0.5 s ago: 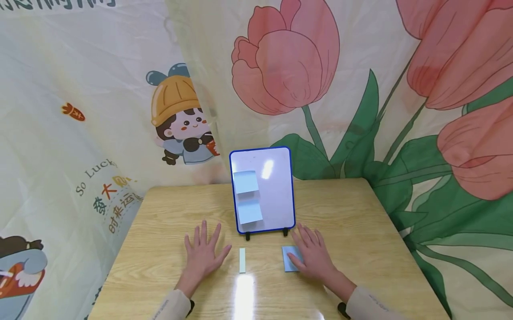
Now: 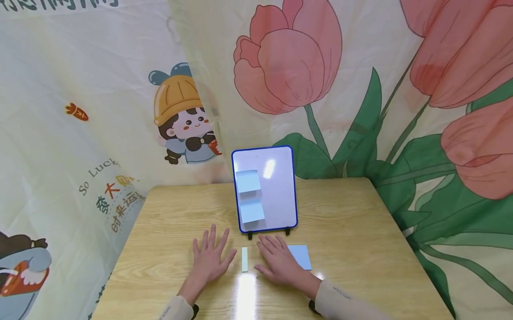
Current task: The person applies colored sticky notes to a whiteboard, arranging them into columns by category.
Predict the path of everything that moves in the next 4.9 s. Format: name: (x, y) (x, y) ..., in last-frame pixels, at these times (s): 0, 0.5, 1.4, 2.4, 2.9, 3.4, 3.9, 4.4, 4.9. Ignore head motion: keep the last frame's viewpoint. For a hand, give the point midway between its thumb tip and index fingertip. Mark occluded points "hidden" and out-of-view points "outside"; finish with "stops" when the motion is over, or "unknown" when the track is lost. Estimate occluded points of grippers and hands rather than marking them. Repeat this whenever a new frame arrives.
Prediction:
narrow pale green sticky note: (244, 260) (244, 260) (244, 259) (246, 258) (245, 249) (247, 243) (250, 238) (263, 236) (278, 223)
left hand: (229, 242) (233, 251) (234, 261) (246, 276) (247, 277) (247, 278) (247, 279) (246, 277) (240, 259)
right hand: (254, 256) (240, 270) (242, 265) (240, 254) (242, 246) (246, 239) (249, 233) (261, 234) (275, 220)

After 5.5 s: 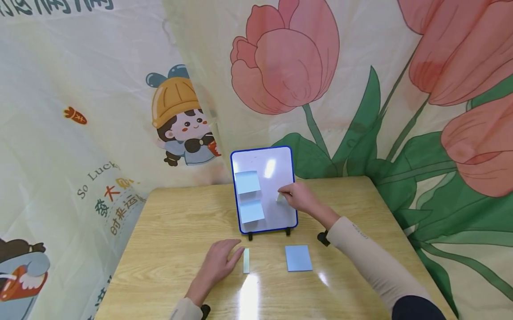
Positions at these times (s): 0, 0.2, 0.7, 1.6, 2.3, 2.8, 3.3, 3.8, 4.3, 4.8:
narrow pale green sticky note: (280, 197) (280, 188) (278, 173) (276, 174) stops
left hand: (240, 247) (244, 245) (256, 233) (264, 203) (275, 179) stops
right hand: (278, 194) (279, 185) (278, 172) (275, 181) (274, 183) (275, 185) (275, 181) (274, 177) (277, 189) (275, 181)

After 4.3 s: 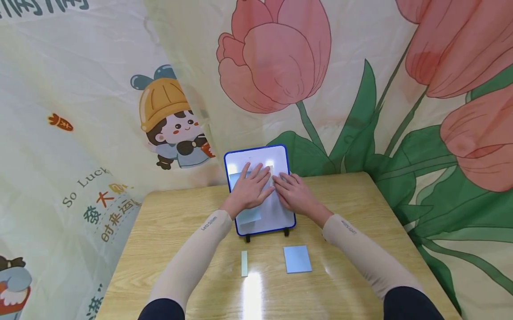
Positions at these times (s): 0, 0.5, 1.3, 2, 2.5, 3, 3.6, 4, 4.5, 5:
right hand: (273, 189) (271, 182) (275, 201) (305, 203) (314, 227) (286, 249) (245, 270) (240, 273) stops

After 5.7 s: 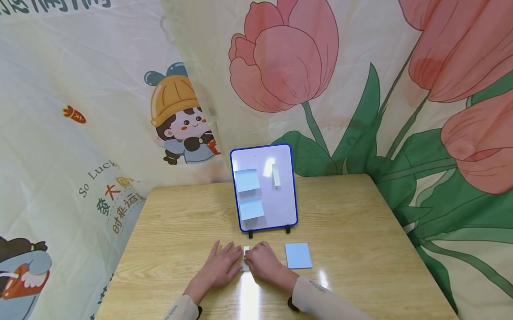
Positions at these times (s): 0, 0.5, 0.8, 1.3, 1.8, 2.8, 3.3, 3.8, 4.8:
narrow pale green sticky note: (246, 259) (247, 258) (248, 258) (246, 252) (246, 245) (247, 239) (261, 237) (276, 216) (279, 197)
left hand: (240, 260) (241, 272) (244, 277) stops
right hand: (243, 262) (243, 256) (243, 254) (243, 247) (243, 241) (245, 237) (260, 235) (275, 213) (279, 200)

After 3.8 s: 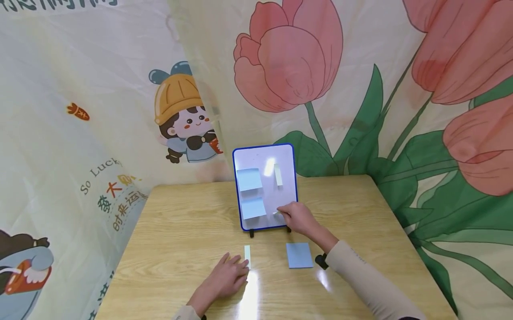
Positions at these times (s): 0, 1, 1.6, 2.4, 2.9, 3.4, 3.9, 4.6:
narrow pale green sticky note: (278, 215) (280, 197) (280, 200) hidden hidden hidden hidden hidden
left hand: (246, 278) (246, 276) (248, 273) (283, 210) (282, 207) stops
right hand: (277, 213) (281, 200) (278, 208) stops

